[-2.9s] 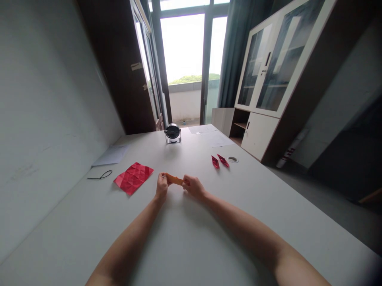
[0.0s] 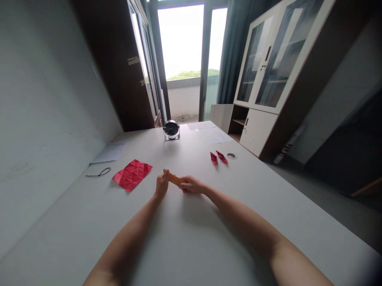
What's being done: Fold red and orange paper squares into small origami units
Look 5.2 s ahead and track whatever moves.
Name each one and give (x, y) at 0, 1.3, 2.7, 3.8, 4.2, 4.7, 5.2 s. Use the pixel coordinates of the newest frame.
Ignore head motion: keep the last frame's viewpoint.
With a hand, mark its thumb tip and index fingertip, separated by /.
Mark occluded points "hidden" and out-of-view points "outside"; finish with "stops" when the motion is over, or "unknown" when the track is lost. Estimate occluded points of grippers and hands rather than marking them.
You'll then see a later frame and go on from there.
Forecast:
orange origami unit: (173, 179) (187, 165) (208, 158) stops
creased red paper square: (132, 175) (132, 175) (160, 170) (176, 180) (179, 183) stops
right hand: (178, 186)/(181, 189) (194, 167)/(194, 168) (195, 170)/(192, 168) (182, 183)/(179, 175) (182, 181)/(180, 172) (189, 174)/(188, 166) (184, 185)/(182, 174)

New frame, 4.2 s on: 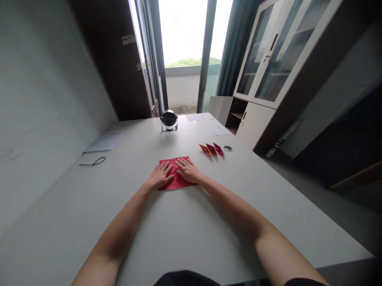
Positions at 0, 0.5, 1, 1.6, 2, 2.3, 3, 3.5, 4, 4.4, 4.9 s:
creased red paper square: (175, 173) (177, 172) (176, 172) (176, 172) (175, 172) (175, 171) (177, 171) (176, 170) (174, 169) (171, 167) (170, 167)
left hand: (173, 176)/(173, 166) (172, 173)/(170, 165) (169, 171)/(169, 170) (170, 173)/(169, 171) (167, 169)/(167, 170) (165, 164)/(164, 166) (174, 174)/(174, 167) (169, 172)/(168, 164) (167, 170)/(162, 161) (165, 168)/(158, 157) (162, 167)/(159, 155)
right hand: (178, 172)/(177, 162) (185, 165)/(185, 157) (180, 175)/(178, 164) (180, 174)/(180, 168) (182, 168)/(183, 169) (184, 163)/(184, 163) (180, 170)/(177, 163) (181, 169)/(181, 161) (184, 167)/(184, 160) (179, 172)/(174, 167) (178, 174)/(174, 169)

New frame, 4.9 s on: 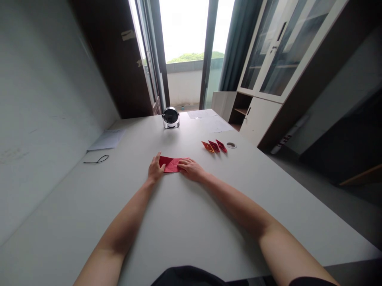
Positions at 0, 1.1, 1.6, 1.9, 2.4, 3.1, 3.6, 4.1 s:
creased red paper square: (173, 164) (180, 163) (182, 165) (183, 169) (184, 172) (179, 164) (176, 167) (173, 170)
left hand: (165, 164)/(161, 152) (179, 175)/(180, 165) (176, 169)/(179, 169) (175, 173)/(176, 171) (176, 172)/(178, 163) (174, 163)/(175, 161) (176, 164)/(177, 163) (172, 161)/(171, 164)
right hand: (181, 171)/(176, 166) (184, 166)/(181, 160) (187, 163)/(185, 157) (186, 165)/(185, 160) (186, 163)/(184, 162) (188, 157)/(186, 152) (183, 164)/(182, 165) (180, 165)/(182, 169)

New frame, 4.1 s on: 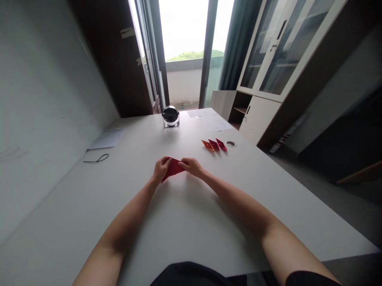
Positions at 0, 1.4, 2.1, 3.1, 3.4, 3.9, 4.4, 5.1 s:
creased red paper square: (173, 168) (177, 168) (180, 166) (179, 164) (179, 166) (179, 168) (181, 168) (182, 167)
left hand: (172, 160)/(172, 163) (171, 159)/(172, 164) (180, 165)/(176, 154) (173, 165)/(175, 157) (176, 169)/(179, 163) (176, 169)/(181, 165) (177, 170)/(179, 166) (176, 169)/(178, 160)
right hand: (180, 164)/(182, 167) (178, 166)/(176, 166) (183, 163)/(181, 158) (186, 159)/(183, 163) (185, 165)/(181, 164) (184, 167)/(177, 160) (184, 165)/(176, 159) (187, 161)/(185, 160)

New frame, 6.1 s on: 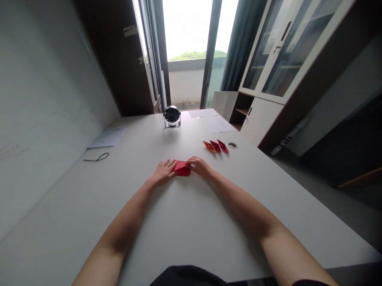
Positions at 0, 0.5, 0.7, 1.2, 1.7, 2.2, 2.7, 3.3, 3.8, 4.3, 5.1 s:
creased red paper square: (182, 168) (182, 169) (182, 170) (184, 171) (185, 172) (185, 171) (184, 172) (188, 173) (181, 157) (181, 157) (176, 167)
left hand: (176, 173)/(178, 163) (172, 167)/(173, 168) (173, 168)/(173, 168) (174, 173)/(183, 165) (176, 173)/(183, 166) (176, 172)/(182, 166) (177, 169)/(180, 162) (179, 169)/(179, 170) (172, 162)/(173, 162) (172, 162)/(173, 161) (175, 163)/(175, 156)
right hand: (188, 166)/(185, 167) (187, 165)/(186, 167) (187, 165)/(187, 166) (185, 166)/(187, 165) (187, 168)/(187, 163) (194, 159)/(194, 163) (186, 164)/(187, 165) (186, 158)/(190, 163) (188, 158)/(186, 155) (185, 163)/(183, 161) (183, 164)/(182, 166)

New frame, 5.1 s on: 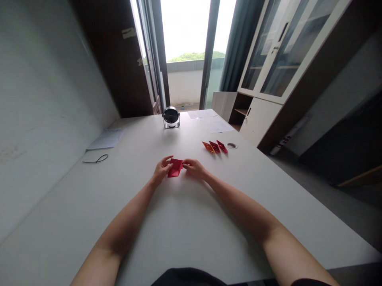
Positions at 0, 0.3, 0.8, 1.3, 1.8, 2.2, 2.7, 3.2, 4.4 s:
creased red paper square: (175, 168) (179, 160) (179, 160) (178, 161) (178, 164) (175, 167) (176, 166) stops
left hand: (174, 164)/(174, 157) (176, 166)/(173, 154) (173, 164)/(173, 158) (179, 167)/(176, 155) (178, 167)/(179, 163) stops
right hand: (182, 165)/(181, 167) (185, 161)/(185, 161) (185, 161)/(186, 162) (184, 162)/(186, 162) (184, 163)/(184, 163) (181, 165)/(184, 167) (181, 163)/(182, 165) (182, 162)/(184, 168) (189, 155)/(189, 164)

